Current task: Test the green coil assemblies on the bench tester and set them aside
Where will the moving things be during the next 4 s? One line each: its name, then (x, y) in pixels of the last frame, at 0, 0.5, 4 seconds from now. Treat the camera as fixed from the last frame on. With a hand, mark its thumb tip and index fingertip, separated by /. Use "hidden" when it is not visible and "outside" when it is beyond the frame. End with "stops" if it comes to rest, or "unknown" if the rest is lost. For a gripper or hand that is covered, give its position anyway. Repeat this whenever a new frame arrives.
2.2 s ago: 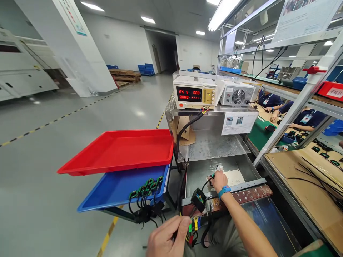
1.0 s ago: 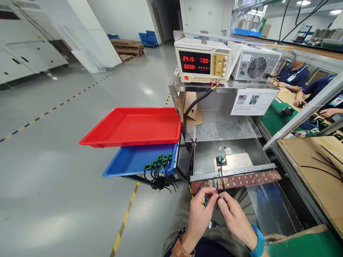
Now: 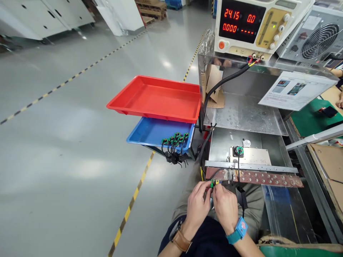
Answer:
green coil assembly with black box and cable: (239, 182) (238, 177) outside
left hand: (209, 188)/(213, 183) (207, 189)/(214, 185) outside
right hand: (217, 189)/(215, 194) (217, 189)/(212, 190) outside

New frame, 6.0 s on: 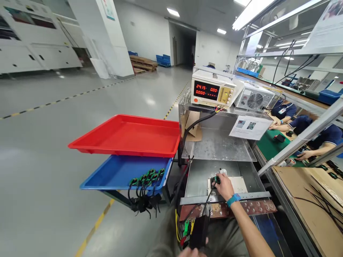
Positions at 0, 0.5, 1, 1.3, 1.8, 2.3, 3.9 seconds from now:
green coil assembly with black box and cable: (203, 218) (200, 197) (222, 201) (225, 207) (227, 212) (226, 217) (227, 215)
right hand: (215, 183)/(215, 176) (213, 184)/(217, 179) (211, 209)/(205, 210) (219, 224)/(213, 229) (209, 240)/(209, 245) (194, 243)/(195, 243) (186, 227)/(189, 235)

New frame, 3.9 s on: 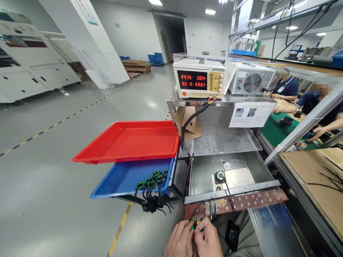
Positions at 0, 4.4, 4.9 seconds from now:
left hand: (191, 230)/(194, 224) outside (253, 248)/outside

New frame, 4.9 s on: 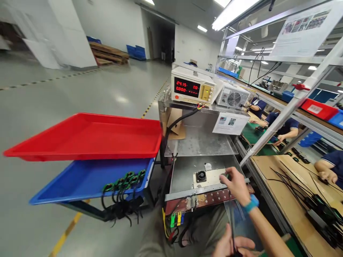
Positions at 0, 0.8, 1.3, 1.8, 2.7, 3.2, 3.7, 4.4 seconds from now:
green coil assembly with black box and cable: (232, 221) (203, 198) (203, 197) (204, 200) (202, 207) stops
left hand: (225, 224)/(254, 247) (199, 224)/(199, 228) (206, 231)/(207, 243) (182, 208)/(186, 214) (176, 219)/(177, 227) (175, 221)/(173, 228) (174, 218)/(172, 228) (173, 218)/(170, 230)
right hand: (222, 177)/(225, 175) (201, 171)/(201, 175) (197, 207)/(194, 218) (189, 224)/(190, 230) (170, 236)/(166, 239) (168, 238)/(164, 237) (165, 231)/(163, 238) (165, 231)/(163, 239)

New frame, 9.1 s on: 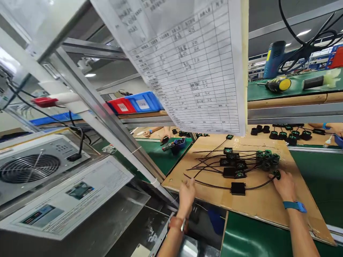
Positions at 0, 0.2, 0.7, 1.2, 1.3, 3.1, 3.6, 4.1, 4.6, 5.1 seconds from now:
green coil assembly with black box and cable: (238, 188) (239, 188) (234, 169) (235, 161) (236, 162) hidden hidden hidden hidden hidden
left hand: (197, 178)/(193, 178) (243, 203)/(228, 184) (238, 174)/(223, 165) (234, 181)/(227, 169) (233, 201)/(231, 188) unknown

